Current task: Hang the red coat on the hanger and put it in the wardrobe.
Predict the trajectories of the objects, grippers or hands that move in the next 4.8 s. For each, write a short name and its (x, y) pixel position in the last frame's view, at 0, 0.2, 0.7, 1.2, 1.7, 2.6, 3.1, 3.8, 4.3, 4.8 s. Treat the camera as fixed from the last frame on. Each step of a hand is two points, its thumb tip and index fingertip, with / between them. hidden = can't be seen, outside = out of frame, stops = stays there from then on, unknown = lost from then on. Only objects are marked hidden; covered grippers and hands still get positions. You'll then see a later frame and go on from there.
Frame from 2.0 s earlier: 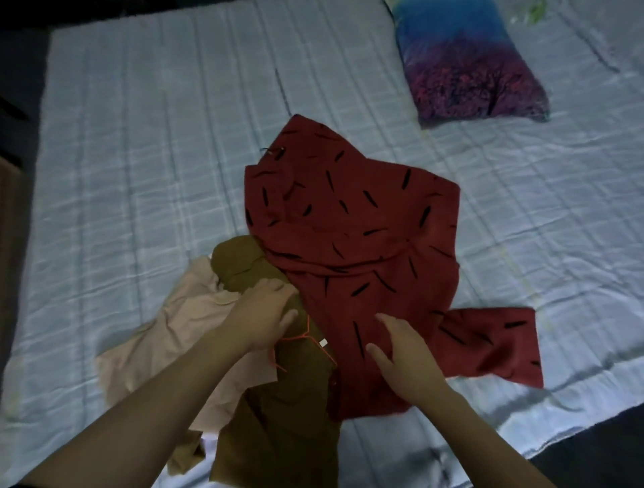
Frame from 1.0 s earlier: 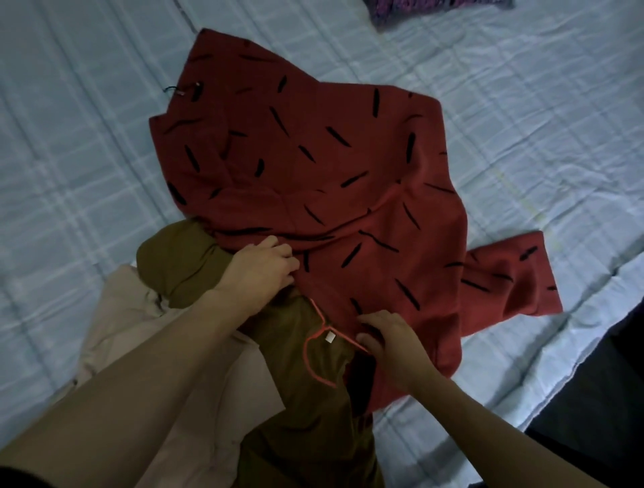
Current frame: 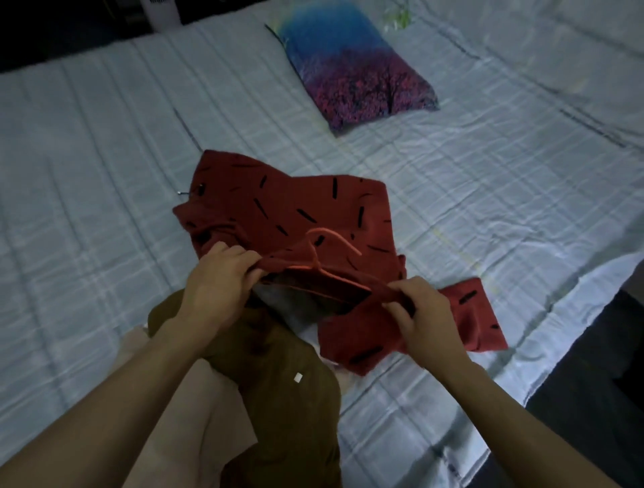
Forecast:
red coat with black dashes: (312, 247) (336, 242) (428, 231) (451, 144) (386, 148) (261, 286) outside outside (77, 396) (173, 354)
orange wire hanger: (317, 269) (336, 223) (479, 58) hidden hidden hidden hidden hidden hidden hidden
left hand: (261, 267)/(259, 266) (265, 228)/(262, 226) (341, 104)/(325, 135) unknown
right hand: (387, 303)/(386, 290) (421, 262)/(418, 251) (572, 132)/(585, 106) unknown

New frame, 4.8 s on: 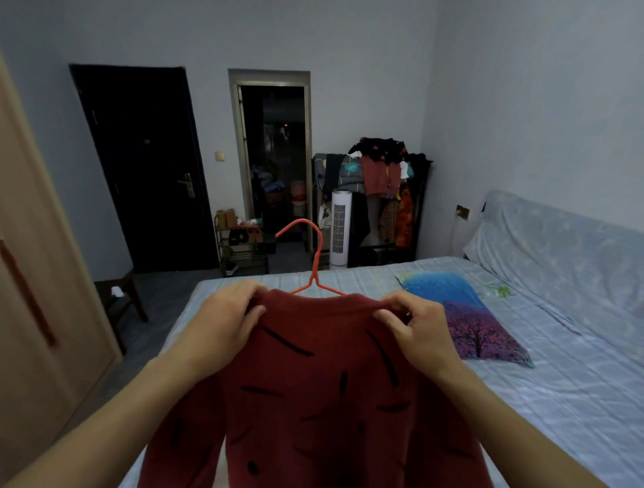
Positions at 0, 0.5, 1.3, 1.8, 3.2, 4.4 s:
red coat with black dashes: (317, 392) (285, 412) (239, 426) (253, 418) (246, 402) (250, 406)
orange wire hanger: (314, 281) (282, 281) (242, 283) (250, 290) (251, 274) (281, 280)
left hand: (262, 309)/(269, 297) (257, 294)/(263, 282) (172, 313)/(179, 306) (183, 318)/(190, 313) (189, 308)/(196, 313) (193, 311)/(201, 304)
right hand: (376, 311)/(375, 310) (346, 311)/(343, 310) (351, 354)/(358, 342) (391, 346)/(381, 340) (331, 305)/(325, 305) (323, 315)/(317, 321)

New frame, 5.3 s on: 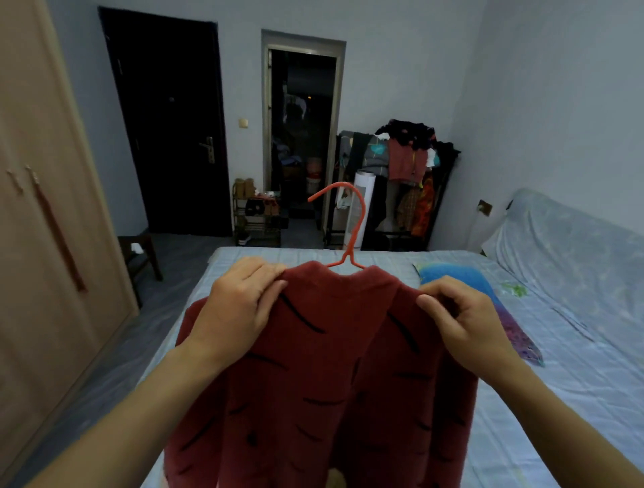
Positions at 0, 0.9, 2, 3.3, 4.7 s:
red coat with black dashes: (327, 377) outside hidden hidden hidden
orange wire hanger: (348, 256) outside hidden hidden hidden
right hand: (417, 297)/(416, 302) (188, 457)/(179, 478) unknown

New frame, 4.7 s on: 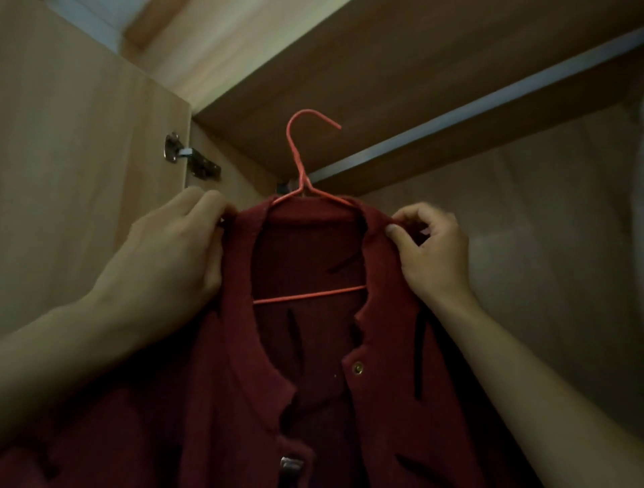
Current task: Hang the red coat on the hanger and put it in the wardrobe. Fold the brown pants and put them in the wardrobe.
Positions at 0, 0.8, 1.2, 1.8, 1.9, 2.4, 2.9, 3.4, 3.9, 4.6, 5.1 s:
red coat with black dashes: (302, 367) (353, 266) (334, 286) (325, 303) (327, 316) (332, 380) (332, 380) (332, 380) (332, 380) (332, 380) hidden
orange wire hanger: (305, 189) (321, 170) (307, 203) (305, 202) (305, 203) (307, 202) (307, 202) (307, 202) (307, 202) (307, 202) hidden
left hand: (221, 224)/(230, 217) (295, 187)/(304, 182) (288, 227)/(295, 219) (285, 232)/(283, 224) (289, 247)/(283, 226) (282, 324)/(272, 285) (288, 326)/(283, 285) (321, 315)/(298, 275) (338, 342)/(309, 304) unknown
right hand: (388, 225)/(390, 224) (364, 202)/(364, 199) (342, 235)/(341, 233) (338, 252)/(341, 236) (339, 263)/(342, 244) (333, 318)/(342, 289) (347, 345)/(356, 304) (370, 326)/(377, 286) (368, 355)/(369, 307) unknown

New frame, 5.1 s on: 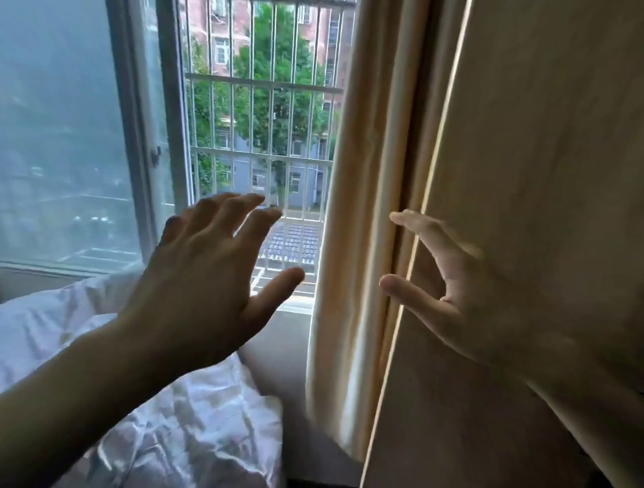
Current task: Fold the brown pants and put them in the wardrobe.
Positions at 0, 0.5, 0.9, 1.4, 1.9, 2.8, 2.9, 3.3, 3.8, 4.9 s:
left hand: (299, 272)/(275, 218) (217, 298)/(177, 261) (158, 333)/(98, 305) outside unknown
right hand: (385, 275)/(390, 211) (275, 284)/(266, 242) (217, 316)/(202, 276) (69, 350)/(62, 307) outside unknown

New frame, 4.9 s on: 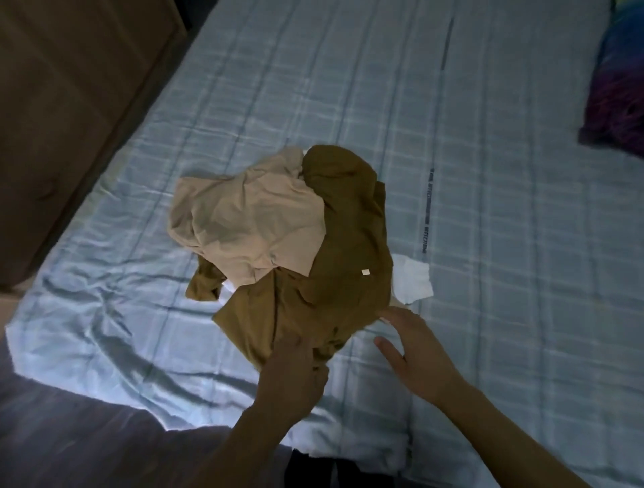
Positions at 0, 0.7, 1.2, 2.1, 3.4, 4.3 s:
brown pants: (332, 267) (332, 267) (332, 265) (325, 272) (335, 290) (332, 283)
left hand: (322, 359)/(313, 343) (295, 350)/(302, 345) (278, 336)/(294, 336) (211, 271)/(232, 263) (302, 310)/(302, 316) (335, 206)/(333, 179)
right hand: (377, 337)/(376, 313) (363, 342)/(360, 308) (347, 318)/(347, 317) (421, 252)/(414, 251) (392, 317)/(383, 320) (356, 252)/(389, 159)

